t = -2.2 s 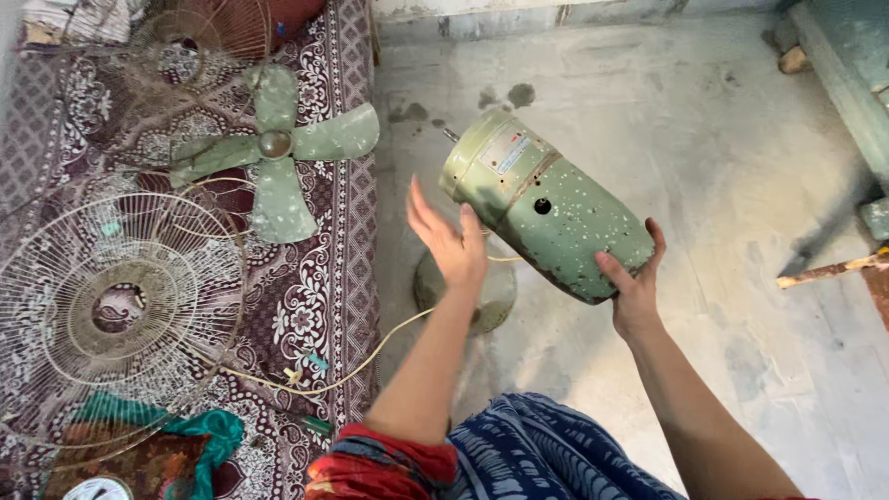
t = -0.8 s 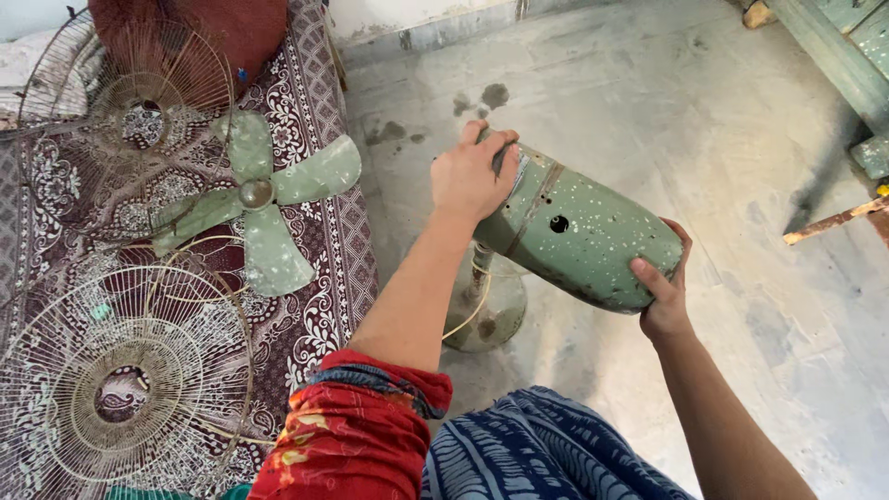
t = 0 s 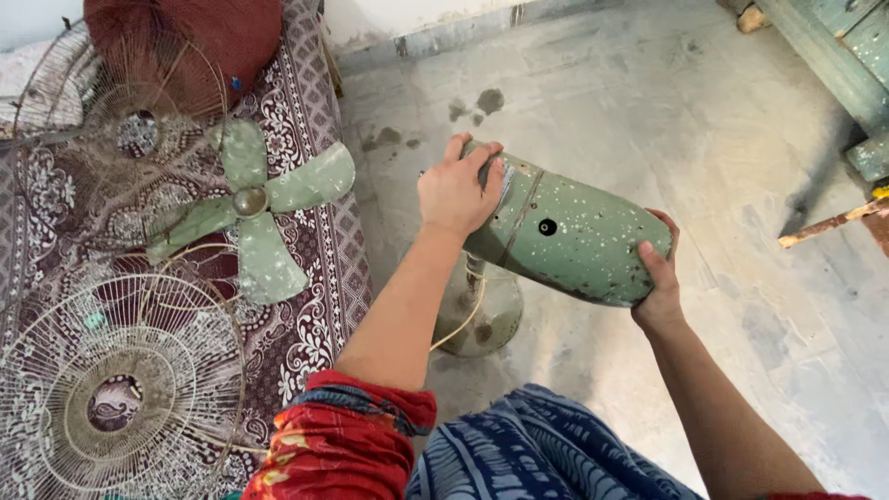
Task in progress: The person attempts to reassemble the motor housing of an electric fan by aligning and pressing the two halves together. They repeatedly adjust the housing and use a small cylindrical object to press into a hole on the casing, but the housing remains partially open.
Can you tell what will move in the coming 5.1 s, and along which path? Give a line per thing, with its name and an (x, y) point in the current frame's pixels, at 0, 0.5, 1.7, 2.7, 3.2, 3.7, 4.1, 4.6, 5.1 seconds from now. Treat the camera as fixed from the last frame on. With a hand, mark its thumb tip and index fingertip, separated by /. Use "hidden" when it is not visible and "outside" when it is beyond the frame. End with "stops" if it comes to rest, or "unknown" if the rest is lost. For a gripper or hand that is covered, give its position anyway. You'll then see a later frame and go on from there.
green speckled rear motor cover: (593, 242) (586, 241) (581, 247) (573, 243) (582, 249) (594, 244) (606, 240) (612, 235) (603, 237)
green fan motor head on pedestal: (496, 203) (494, 202) (492, 195) (485, 200) (493, 211) (495, 213) (487, 221) stops
left hand: (498, 161)/(499, 148) (492, 160)/(494, 145) (492, 157)/(497, 143) (491, 186)/(485, 151) (494, 186)/(490, 156) (509, 183)/(498, 151) (558, 270)/(545, 186) stops
right hand: (647, 246)/(650, 211) (651, 248)/(647, 217) (645, 260)/(651, 229) (602, 280)/(658, 221) (624, 279)/(656, 226) (649, 271)/(672, 223) (710, 285)/(693, 230) (736, 286)/(749, 228) (725, 295)/(729, 239)

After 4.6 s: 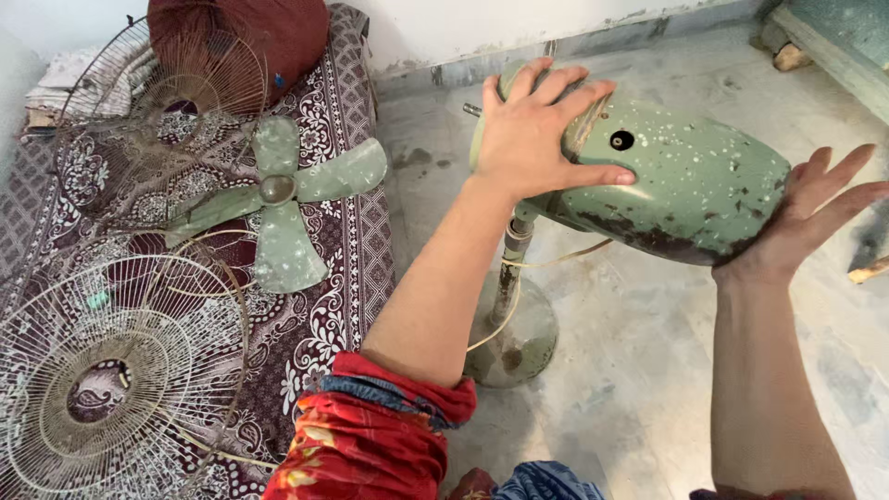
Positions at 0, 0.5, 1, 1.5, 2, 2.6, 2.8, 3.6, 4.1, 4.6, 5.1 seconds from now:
green speckled rear motor cover: (676, 183) (666, 185) (673, 185) (676, 190) (657, 199) (646, 205) (633, 202) (626, 206) (625, 206) (619, 217) (628, 209)
green fan motor head on pedestal: (535, 132) (531, 135) (541, 135) (541, 137) (543, 125) (537, 124) (535, 120) (514, 151) (515, 145) (514, 143) (526, 145)
left hand: (627, 190)/(608, 87) (622, 189)/(604, 88) (624, 188)/(605, 83) (623, 191)/(605, 81) (615, 218)/(604, 85) (616, 222)/(597, 92) (599, 154)/(583, 96) (546, 94)/(500, 83) (545, 94)/(504, 76) (547, 99)/(510, 80) (528, 82)/(507, 82)
right hand: (864, 215)/(861, 160) (847, 230)/(835, 175) (840, 226)/(827, 172) outside (853, 185)/(838, 161) (853, 166)/(813, 151) (739, 161)/(725, 147) (705, 185)/(709, 179) (701, 184)/(701, 185) (688, 203)/(699, 199) (638, 159)/(613, 152)

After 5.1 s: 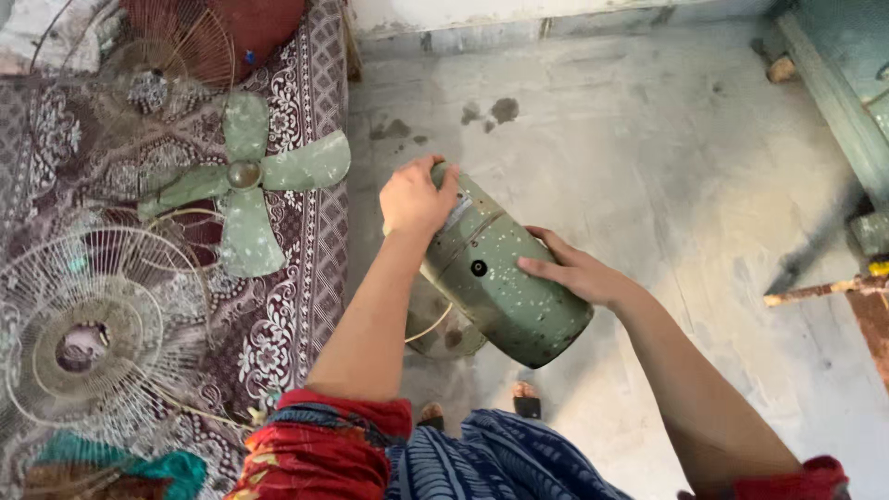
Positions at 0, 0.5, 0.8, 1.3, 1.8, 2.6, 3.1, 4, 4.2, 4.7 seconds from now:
green speckled rear motor cover: (517, 292) (510, 307) (474, 329) (477, 320) (480, 322) (480, 319) (484, 322) (490, 320) (490, 318) (495, 315)
green fan motor head on pedestal: (450, 219) (452, 220) (457, 217) (469, 212) (457, 208) (454, 208) (453, 209) (462, 208) stops
left hand: (455, 169)/(442, 159) (450, 170)/(442, 169) (479, 175)/(471, 169) (456, 177)/(451, 164) (483, 182)/(461, 172) (491, 191)/(458, 164) (482, 189)/(454, 168) (463, 182)/(433, 175) (458, 182)/(431, 177) (450, 180)/(432, 175)
right hand: (522, 261)/(523, 232) (511, 274)/(508, 225) (481, 308)/(515, 248) (498, 292)/(512, 259) (455, 379)/(483, 328) (469, 349)/(479, 315) (489, 349)/(493, 316) (468, 352)/(470, 323) (475, 354)/(472, 324) (483, 353)/(486, 326)

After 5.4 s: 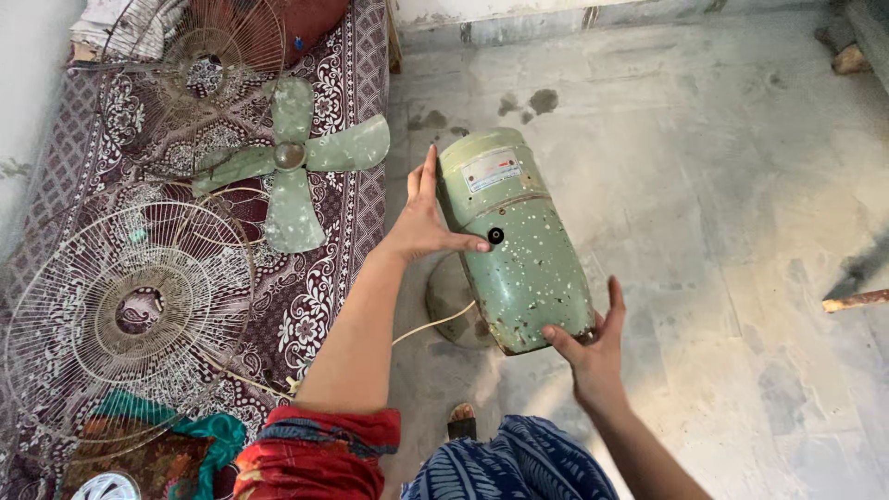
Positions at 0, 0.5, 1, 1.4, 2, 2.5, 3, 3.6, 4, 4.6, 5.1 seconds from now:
green speckled rear motor cover: (529, 275) (537, 278) (569, 251) (571, 250) (586, 240) (568, 232) (575, 229) (577, 226) (580, 218) (580, 221) (569, 214)
green fan motor head on pedestal: (490, 172) (491, 175) (480, 197) (473, 203) (474, 214) (466, 215) (477, 215) (481, 206) (481, 201) (477, 198) (472, 197)
left hand: (482, 253)/(426, 147) (490, 254)/(429, 157) (472, 178)/(435, 142) (480, 160)/(482, 148) (471, 172)/(465, 158) (501, 175)/(487, 168) (499, 173)/(488, 162) (493, 194)/(448, 157) (519, 209)/(505, 166) (514, 209)/(499, 171) (512, 268)/(494, 170)
right hand: (545, 331)/(614, 283) (516, 324)/(603, 303) (602, 283)/(648, 219) (607, 280)/(646, 229) (643, 219)/(623, 219) (557, 289)/(568, 177) (569, 280)/(557, 177) (609, 242)/(626, 162) (627, 219)/(611, 191) (628, 230)/(630, 193) (607, 226)/(621, 145)

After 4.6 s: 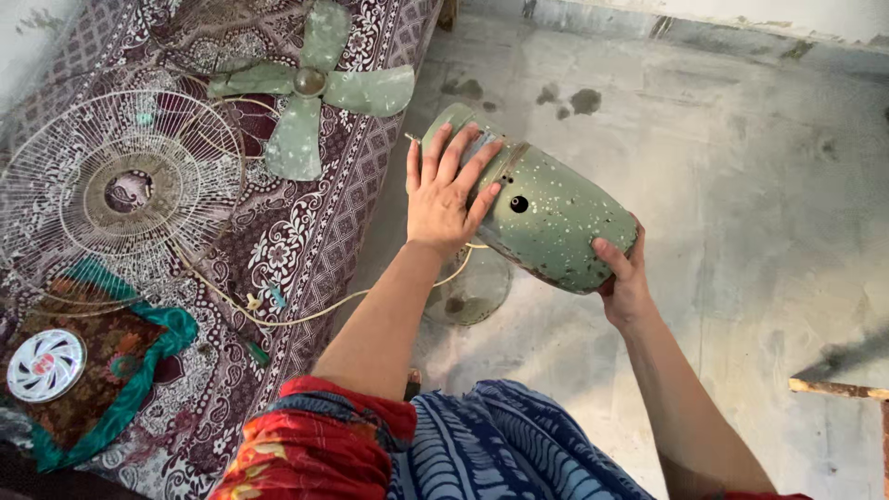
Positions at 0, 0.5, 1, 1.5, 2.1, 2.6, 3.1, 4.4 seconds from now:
green speckled rear motor cover: (561, 222) (552, 212) (555, 219) (560, 218) (564, 230) (568, 234) (563, 239) (555, 240)
green fan motor head on pedestal: (465, 164) (462, 162) (461, 163) (461, 166) (474, 164) (480, 167) (476, 169) (486, 156)
left hand: (497, 186)/(495, 144) (479, 244)/(491, 142) (469, 244)/(526, 149) (471, 243)/(524, 148) (510, 225)/(439, 151) (573, 223)/(486, 226) (562, 237)/(484, 230) (557, 243)/(491, 227)
right hand: (599, 244)/(620, 212) (582, 234)/(627, 162) (529, 258)/(547, 147) (548, 249)/(550, 149) (580, 227)/(576, 187) (590, 213)/(583, 198) (588, 225)/(581, 195) (589, 231)/(587, 202)

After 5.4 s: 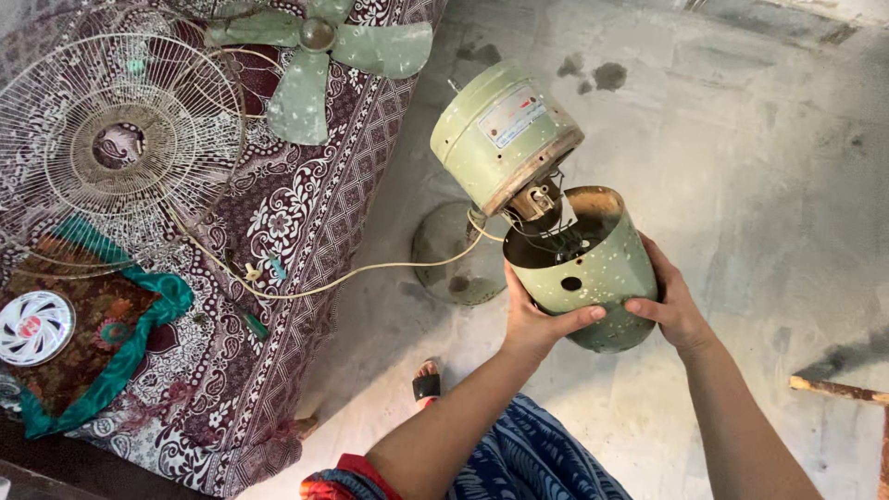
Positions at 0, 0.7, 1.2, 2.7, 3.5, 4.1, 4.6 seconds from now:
green speckled rear motor cover: (586, 275) (587, 277) (594, 274) (598, 269) (592, 255) stops
left hand: (599, 313)/(530, 242) (583, 310)/(514, 245) (593, 302)/(536, 236) (588, 279)/(531, 245) (564, 260)/(524, 234) (559, 261)/(518, 233) (557, 261)/(520, 225)
right hand: (627, 307)/(626, 234) (647, 286)/(622, 243) (659, 272)/(619, 245) (640, 242)/(610, 221) (634, 242)/(614, 204) (631, 245)/(615, 204) (627, 252)/(620, 204)

